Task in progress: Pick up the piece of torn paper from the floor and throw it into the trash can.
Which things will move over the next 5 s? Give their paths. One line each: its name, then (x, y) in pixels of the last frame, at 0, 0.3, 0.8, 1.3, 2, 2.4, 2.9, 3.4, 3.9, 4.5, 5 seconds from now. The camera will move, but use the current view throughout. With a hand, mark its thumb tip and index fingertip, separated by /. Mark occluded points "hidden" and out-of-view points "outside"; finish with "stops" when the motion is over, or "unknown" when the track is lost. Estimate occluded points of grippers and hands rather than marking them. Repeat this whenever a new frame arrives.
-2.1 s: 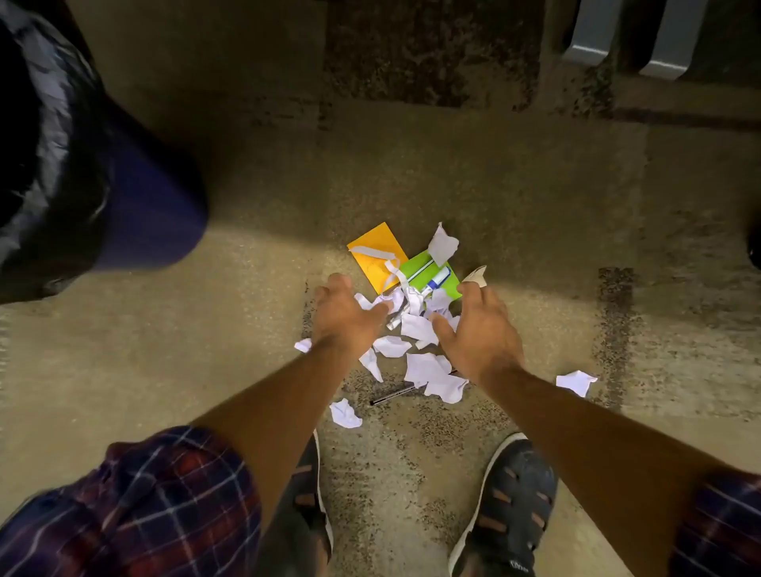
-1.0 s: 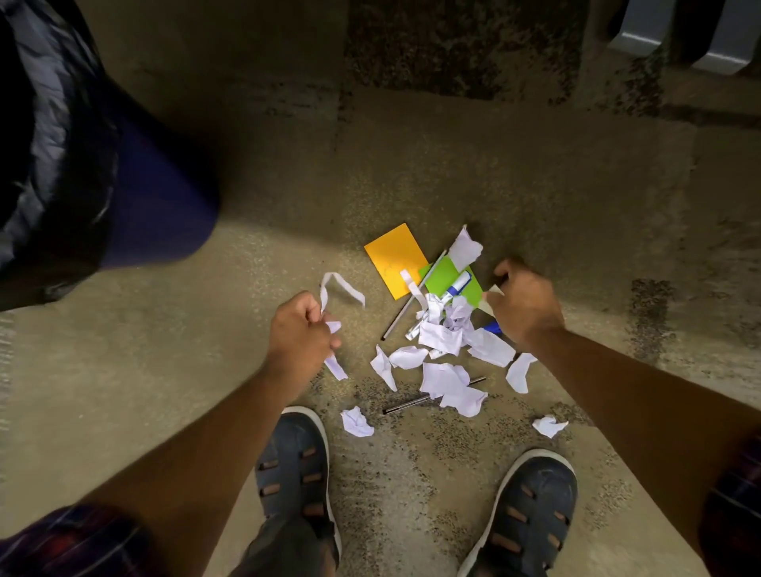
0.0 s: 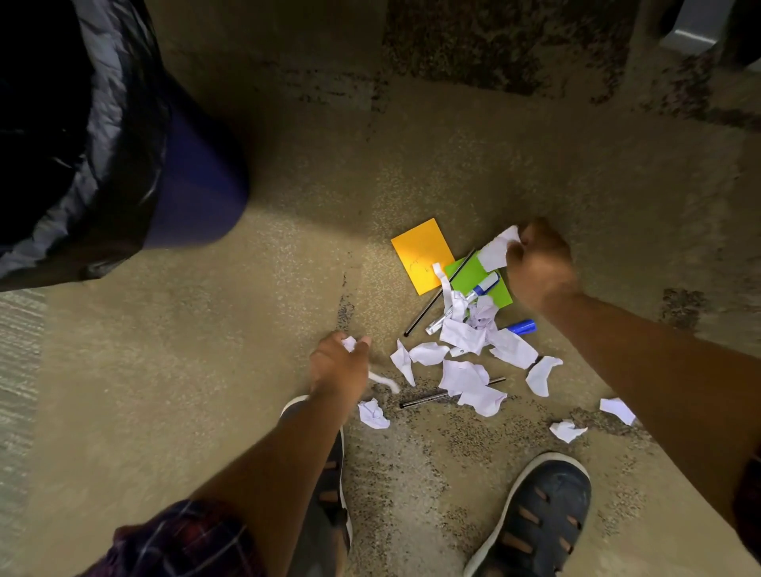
long white paper strip: (383, 381) (367, 338) (112, 318) outside hidden hidden hidden hidden hidden hidden hidden
narrow white paper scrap: (348, 344) (331, 360) hidden hidden hidden hidden hidden hidden hidden hidden hidden
squarish white paper scrap: (498, 250) (506, 260) (309, 242) outside hidden hidden hidden hidden hidden hidden hidden
beige paper scrap: hidden hidden (368, 281) (198, 190) (166, 143) stops
crumpled white paper scrap: (373, 414) (373, 414) (373, 414) (373, 414) (373, 414) (373, 414) (366, 404) (359, 395) hidden hidden hidden
pointed white paper scrap: (403, 362) (403, 362) (403, 362) (403, 362) (403, 362) (403, 362) (403, 362) (403, 362) (403, 362) (416, 358) (426, 354)
wide white paper scrap: (512, 349) (512, 349) (512, 349) (512, 349) (512, 349) (512, 349) (512, 349) (502, 338) (514, 307) (507, 312) (502, 316)
creased white paper scrap: (463, 335) (463, 335) (463, 335) (463, 335) (463, 335) (463, 335) (463, 335) (463, 335) (463, 335) (456, 328) (485, 315)
left hand: (362, 333)/(348, 342) (331, 324)/(334, 342) (95, 271)/(127, 323) outside outside (328, 312)/(311, 293) (401, 411)/(359, 387) (366, 396)/(377, 392) (439, 353)/(370, 345) (418, 367)/(417, 362) (425, 357)/(417, 344)
right hand: (521, 245)/(527, 247) (523, 259)/(530, 265) (334, 225)/(302, 202) outside (146, 25)/(157, 41) (489, 306)/(497, 276) (504, 375)/(536, 327) (512, 355)/(519, 339) (528, 316)/(518, 298) (464, 337)/(473, 303) (501, 327)/(500, 315)

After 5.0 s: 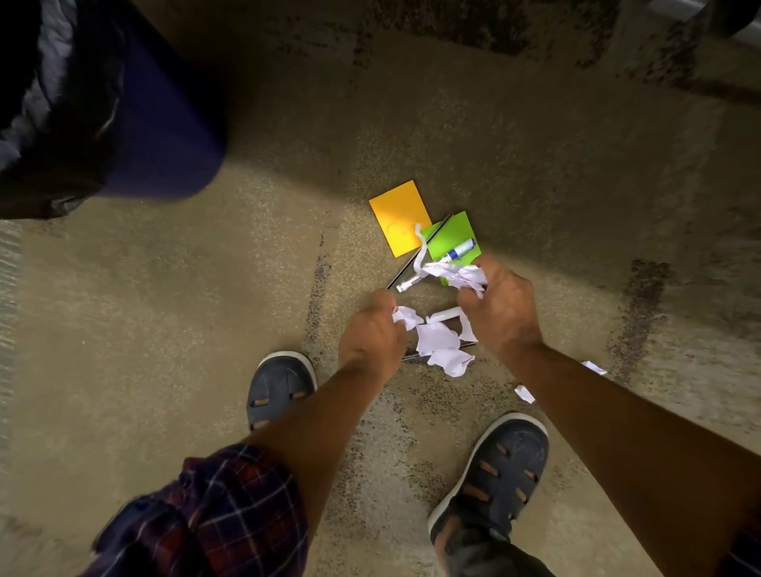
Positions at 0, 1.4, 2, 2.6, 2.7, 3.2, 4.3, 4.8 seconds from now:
oval white paper scrap: (410, 318) outside hidden hidden hidden hidden hidden hidden
wide white paper scrap: (473, 278) (217, 94) hidden hidden hidden hidden hidden hidden
creased white paper scrap: (457, 276) outside hidden hidden hidden hidden hidden hidden
large white paper scrap: (436, 338) (436, 338) (436, 338) (436, 338) (436, 338) (436, 338) (425, 321) (409, 318)
left hand: (398, 317)/(391, 304) outside outside (138, 110)/(144, 85) (267, 176)/(272, 155) (431, 335)/(420, 318) (435, 331)/(410, 320) (415, 321)/(423, 319)
right hand: (471, 288)/(471, 276) outside outside (507, 203)/(520, 173) (572, 268)/(590, 231) (607, 398)/(628, 365) (519, 393)/(548, 383) (523, 374)/(527, 374)

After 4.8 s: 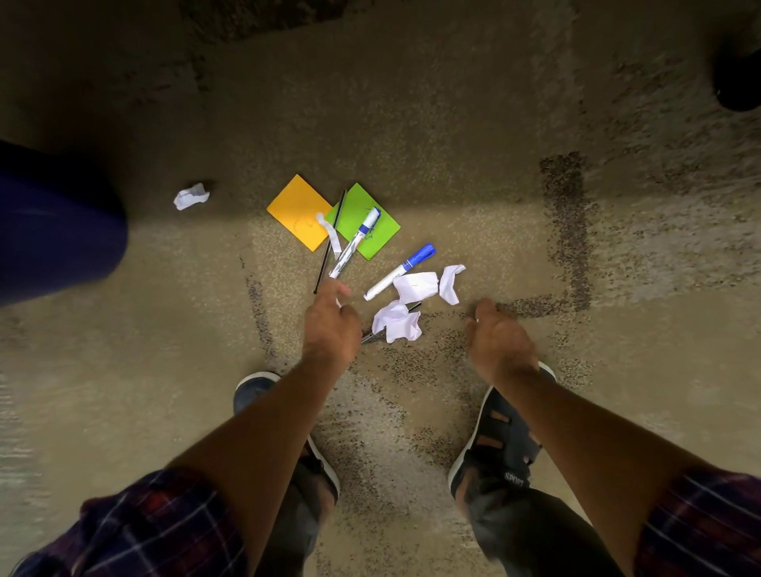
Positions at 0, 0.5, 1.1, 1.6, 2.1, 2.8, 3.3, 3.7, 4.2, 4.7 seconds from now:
torn white paper scrap: (397, 321) (404, 322) (389, 309) (377, 302) (375, 304) (311, 348) outside outside hidden hidden
rectangular white paper scrap: (416, 287) (416, 287) (416, 287) (412, 287) (414, 282) (409, 282) outside outside hidden hidden
curved white paper scrap: (449, 283) (449, 281) (482, 268) (436, 274) (422, 270) (435, 259) outside outside hidden hidden
left hand: (345, 304)/(351, 299) (420, 346)/(381, 308) (404, 343)/(427, 312) (389, 326)/(377, 319) (379, 312)/(354, 305) (287, 314)/(271, 334) outside outside outside outside
right hand: (473, 315)/(480, 313) (449, 272)/(470, 273) (472, 279)/(479, 277) (419, 284)/(431, 275) (415, 289)/(411, 283) (409, 272)/(407, 273) outside outside outside (81, 162)/(99, 145)

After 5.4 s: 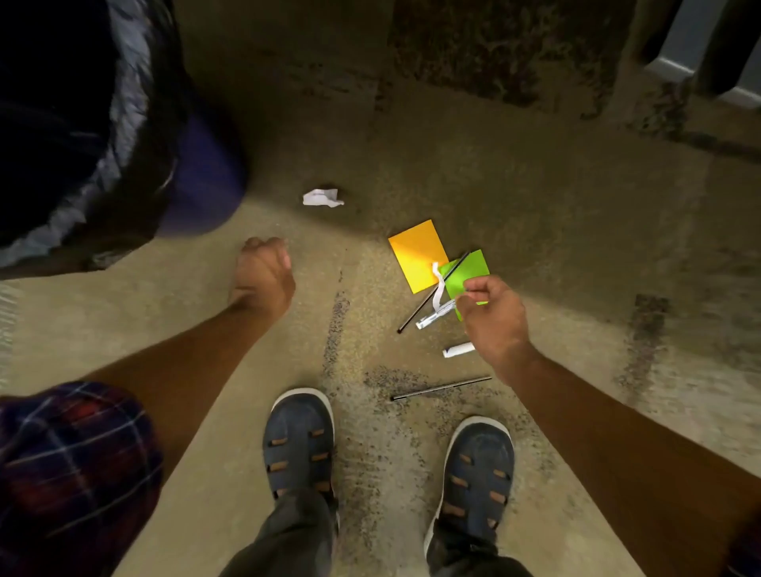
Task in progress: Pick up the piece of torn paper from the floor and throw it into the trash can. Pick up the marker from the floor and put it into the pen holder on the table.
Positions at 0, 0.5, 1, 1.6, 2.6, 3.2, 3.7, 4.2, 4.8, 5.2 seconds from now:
small folded paper scrap: (322, 198) (332, 199) (328, 277) (253, 312) hidden hidden hidden hidden hidden hidden
short white paper strip: (438, 284) (438, 284) (442, 273) (353, 216) hidden hidden hidden hidden hidden hidden
marker with blue and white cap: (445, 309) (445, 309) (445, 309) (445, 309) (445, 309) (445, 309) (445, 309) (462, 308) (486, 326) hidden
white marker with solid blue cap: (463, 349) (463, 349) (463, 349) (463, 349) (463, 349) (463, 349) (463, 349) (506, 359) (635, 355) hidden
left hand: (280, 265)/(288, 261) (333, 213)/(314, 191) (319, 285)/(325, 277) (202, 237)/(217, 227) outside (304, 176)/(304, 161) (454, 310)/(441, 304) (450, 328)/(445, 326) (495, 346)/(488, 346) unknown
right hand: (461, 298)/(462, 289) (455, 292)/(463, 287) (444, 277)/(450, 287) (340, 216)/(339, 229) (131, 126)/(108, 115) (450, 315)/(449, 311) (493, 336)/(500, 355) (500, 343)/(508, 349) (579, 313)/(606, 342) unknown

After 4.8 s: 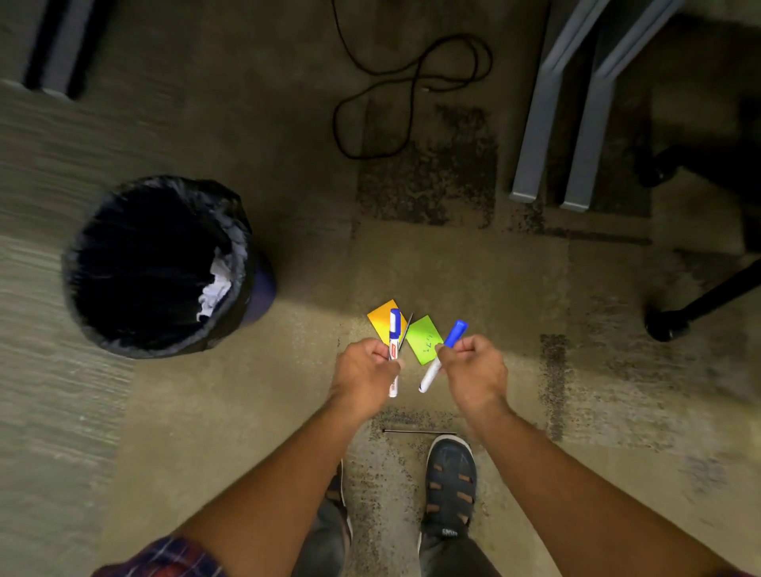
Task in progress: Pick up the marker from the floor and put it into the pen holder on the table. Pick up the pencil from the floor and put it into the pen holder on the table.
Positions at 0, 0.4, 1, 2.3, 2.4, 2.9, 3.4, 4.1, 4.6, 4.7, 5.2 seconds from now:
marker with blue and white cap: (394, 352) (374, 295) hidden hidden hidden hidden hidden hidden hidden hidden hidden
white marker with solid blue cap: (442, 355) (475, 302) hidden hidden hidden hidden hidden outside stops
left hand: (399, 361)/(394, 361) (390, 329)/(379, 326) unknown
right hand: (439, 343)/(451, 355) (440, 292)/(463, 300) unknown

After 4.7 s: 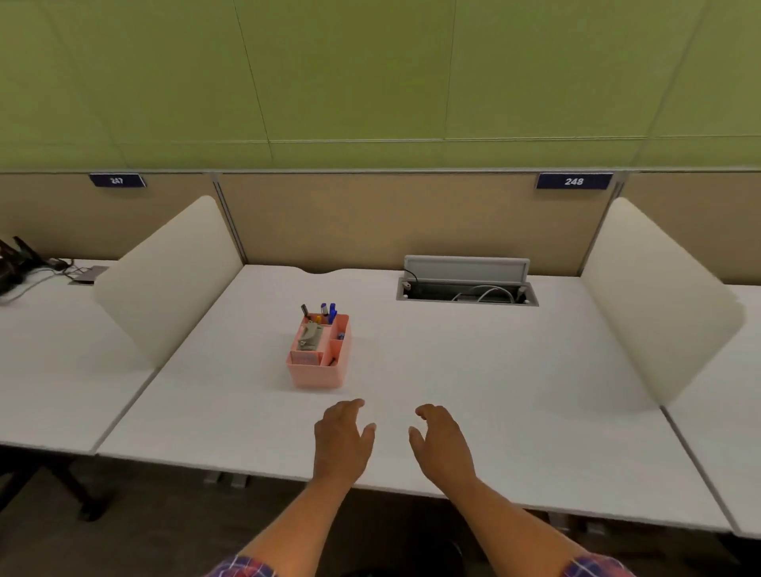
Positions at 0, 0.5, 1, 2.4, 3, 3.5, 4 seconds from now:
left hand: (377, 420)/(365, 398) (507, 559)/(493, 520) outside outside outside outside outside
right hand: (412, 427)/(417, 409) outside/(578, 551) outside outside outside outside (540, 573)/(540, 575)

